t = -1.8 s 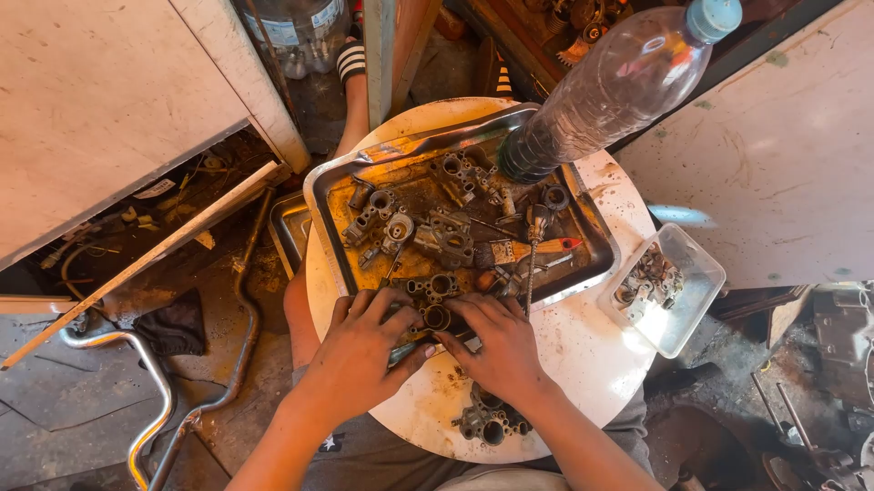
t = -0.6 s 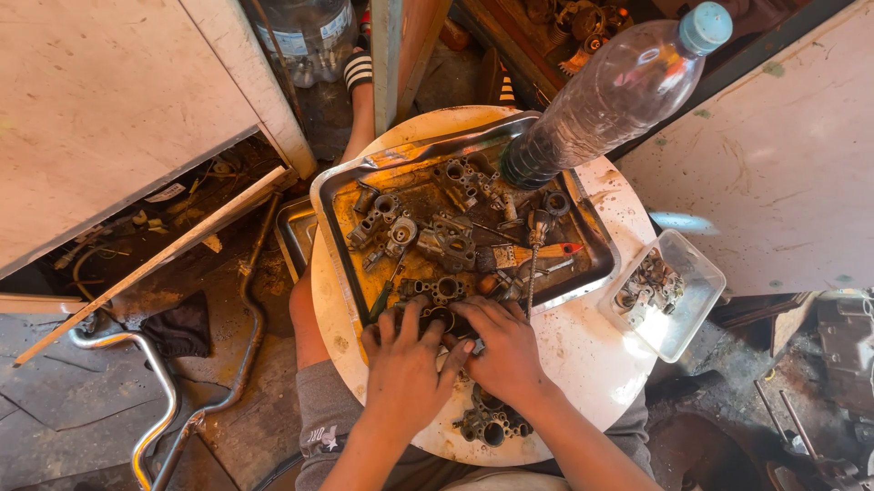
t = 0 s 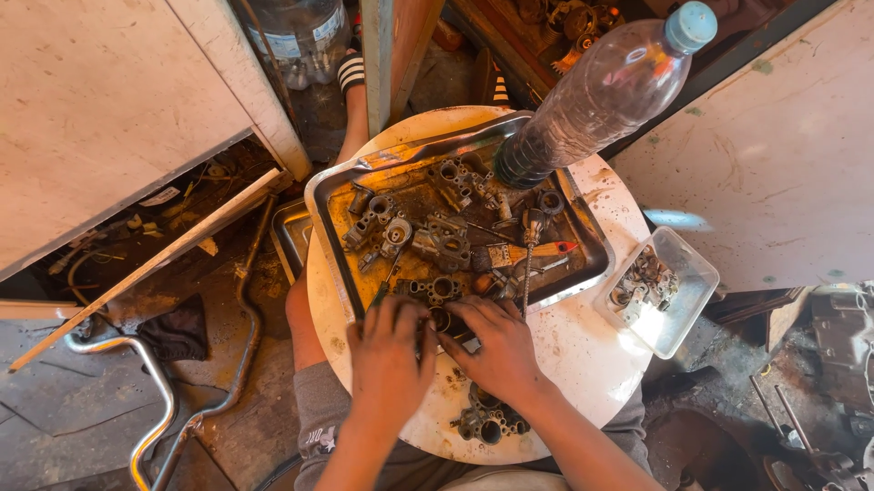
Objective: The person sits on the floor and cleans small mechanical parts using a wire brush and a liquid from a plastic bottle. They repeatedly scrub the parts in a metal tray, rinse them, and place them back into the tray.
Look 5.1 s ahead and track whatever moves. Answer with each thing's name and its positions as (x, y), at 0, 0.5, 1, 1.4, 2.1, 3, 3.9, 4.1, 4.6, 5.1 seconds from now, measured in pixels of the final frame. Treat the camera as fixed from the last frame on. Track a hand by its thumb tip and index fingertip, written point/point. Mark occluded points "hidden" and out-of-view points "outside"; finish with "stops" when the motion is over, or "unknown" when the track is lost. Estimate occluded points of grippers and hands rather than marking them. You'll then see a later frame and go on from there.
left hand: (428, 326)/(424, 315) (417, 313)/(443, 253) (426, 323)/(435, 266) (419, 317)/(447, 265) (417, 321)/(433, 281) (423, 359)/(427, 324) (423, 344)/(428, 337) (438, 359)/(431, 335) (447, 354)/(435, 336) (427, 357)/(419, 332)

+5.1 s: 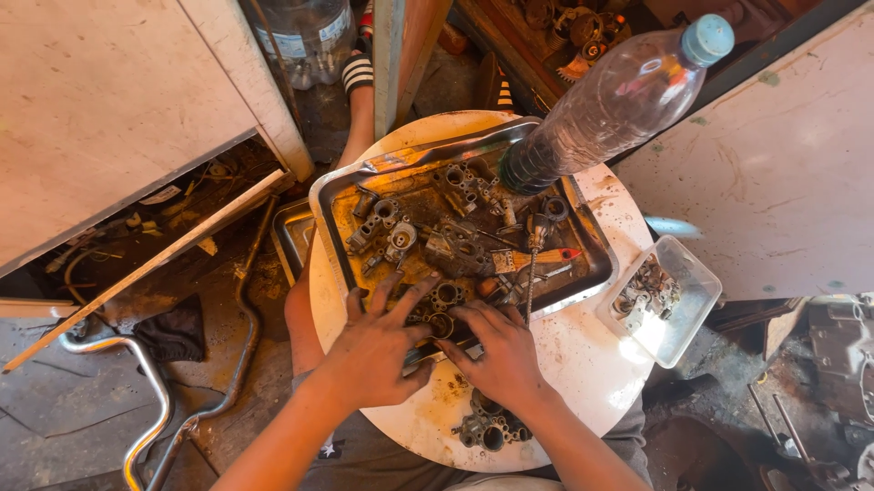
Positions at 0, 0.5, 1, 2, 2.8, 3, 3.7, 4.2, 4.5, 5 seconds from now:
grey metal carburetor body: (437, 308) (434, 309) (433, 307) (467, 296) (447, 307) (448, 307) (461, 319) (467, 330) (463, 319) (428, 303)
left hand: (435, 365)/(426, 339) (398, 337)/(414, 328) (414, 328)/(438, 297) (386, 339)/(401, 312) (370, 346)/(377, 326) (370, 345)/(376, 328) (400, 347)/(398, 309) (441, 367)/(408, 316) (428, 358)/(391, 296) (457, 347)/(435, 267)
right hand: (441, 339)/(453, 311) (437, 339)/(446, 312) (440, 340)/(449, 309) (485, 332)/(465, 301) (476, 311)/(437, 323) (480, 309)/(442, 323) (470, 358)/(480, 295) (467, 367)/(487, 307) (471, 352)/(480, 302) (482, 294)/(459, 281)

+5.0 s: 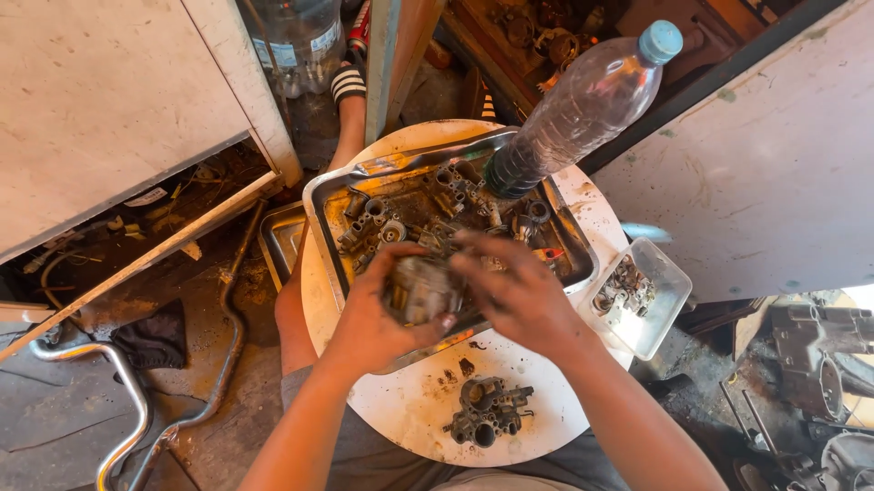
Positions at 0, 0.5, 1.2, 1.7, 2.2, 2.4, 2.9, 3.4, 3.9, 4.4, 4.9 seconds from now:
grey metal carburetor body: (421, 289) (392, 283) (426, 309) (422, 309) (409, 306) (408, 307) (407, 309) (411, 308) (408, 309) (407, 319) (410, 321)
round carburetor cap with brown slide: hidden (493, 287) (508, 282) (509, 315) (437, 318) (430, 321) (414, 324) (418, 324) (415, 325) (415, 331) (416, 335)
left hand: (449, 331)/(427, 257) (416, 284)/(382, 272) (454, 309)/(394, 292) (419, 339)/(396, 290) (429, 351)/(407, 312) (417, 342)/(406, 313) (405, 340)/(398, 315) (402, 343)/(395, 317) (406, 342)/(399, 323) (424, 349)/(406, 317) (409, 350)/(398, 330)
right hand: (471, 282)/(451, 265) (479, 308)/(499, 274) (511, 283)/(509, 276) (516, 299)/(507, 299) (443, 328)/(445, 306) (434, 347)/(430, 298) (421, 343)/(426, 311) (435, 340)/(428, 304) (422, 335)/(415, 307) (426, 341)/(417, 314) (428, 347)/(419, 319)

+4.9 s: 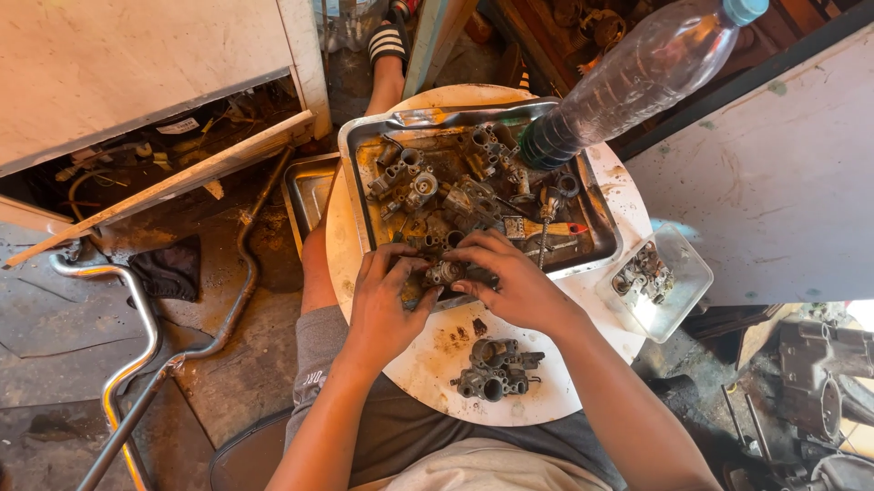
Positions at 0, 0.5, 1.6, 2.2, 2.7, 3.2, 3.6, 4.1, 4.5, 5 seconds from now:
grey metal carburetor body: (437, 259) (434, 259) (446, 255) (448, 251) (449, 246) (447, 240) (446, 250) (451, 239) stops
round carburetor cap with brown slide: (442, 273) (438, 274) (450, 269) (450, 267) (452, 264) (451, 258) (449, 268) (454, 257) stops
left hand: (432, 290)/(424, 269) (433, 287)/(422, 269) (451, 296)/(436, 257) (456, 285)/(440, 257) (445, 277)/(441, 247) (458, 267)/(442, 244) (437, 279)/(434, 250) (443, 273)/(440, 239) (437, 274)/(437, 245) (451, 272)/(440, 238)
right hand: (454, 284)/(447, 258) (450, 287)/(441, 260) (471, 280)/(468, 254) (476, 262)/(470, 253) (478, 258)/(468, 247) (534, 217)/(534, 209) (533, 221)/(537, 199) (509, 239)/(515, 224) (504, 234)/(511, 227) (505, 245)/(504, 240)

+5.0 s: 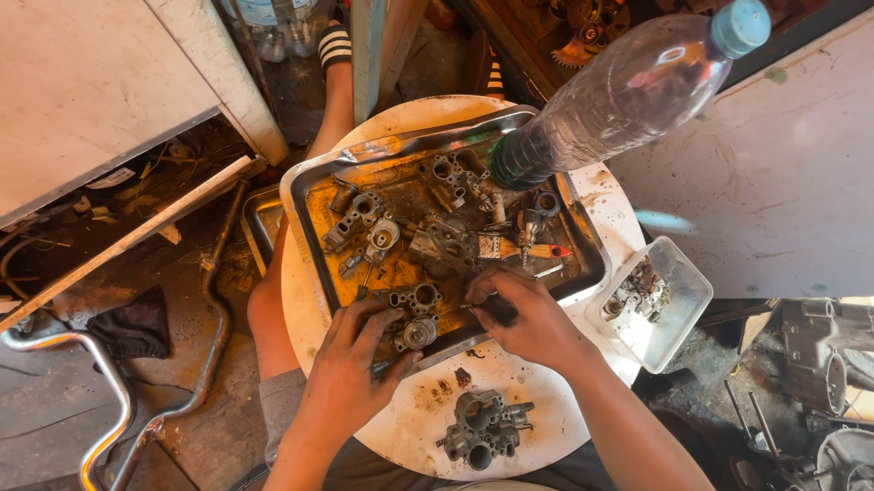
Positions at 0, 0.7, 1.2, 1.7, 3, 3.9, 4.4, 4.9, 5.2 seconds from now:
left hand: (415, 352)/(400, 313) (395, 348)/(392, 320) (386, 346)/(387, 316) (387, 348)/(390, 320) (391, 354)/(389, 323) (392, 353)/(387, 336) stops
right hand: (474, 310)/(472, 307) (436, 320)/(433, 311) (437, 325)/(429, 321) (434, 328)/(427, 321) (434, 334)/(425, 332) (435, 330)/(434, 327) (434, 330)/(430, 326) (441, 325)/(432, 325) (453, 325)/(430, 317)

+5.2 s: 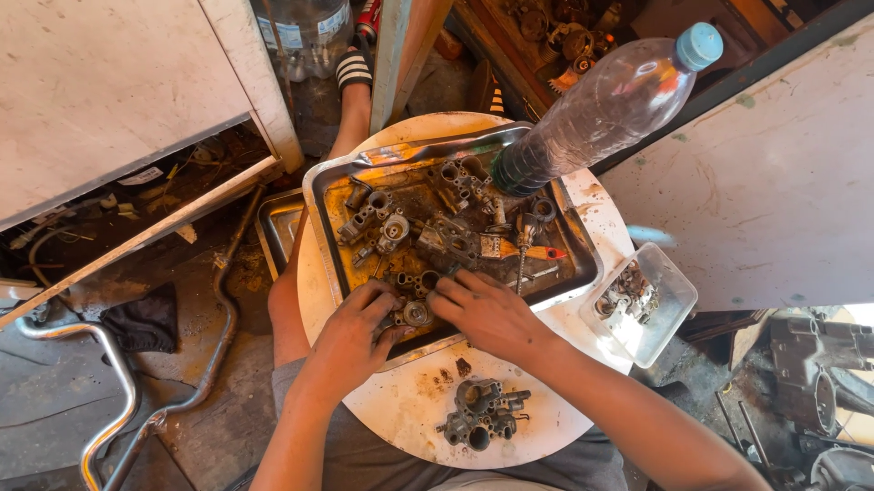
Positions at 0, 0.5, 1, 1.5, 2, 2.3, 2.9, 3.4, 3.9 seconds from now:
large screwdriver with black and cream handle: (523, 248) (523, 248) (523, 248) (523, 248) (524, 257) (561, 246) (503, 253) (495, 285) (480, 282)
left hand: (402, 328)/(397, 313) (400, 328)/(400, 307) (404, 328)/(400, 310) (403, 327)/(402, 308) (436, 335)/(409, 287) (431, 308)/(425, 286) (433, 310)/(442, 289) (447, 303)/(446, 306) (439, 307)/(446, 305)
right hand: (458, 311)/(437, 303) (444, 302)/(441, 298) (455, 299)/(442, 303) (437, 298)/(435, 307) (508, 266)/(527, 249) (559, 255)/(550, 240) (496, 261)/(493, 245) (495, 308)/(497, 228) (484, 299)/(460, 273)

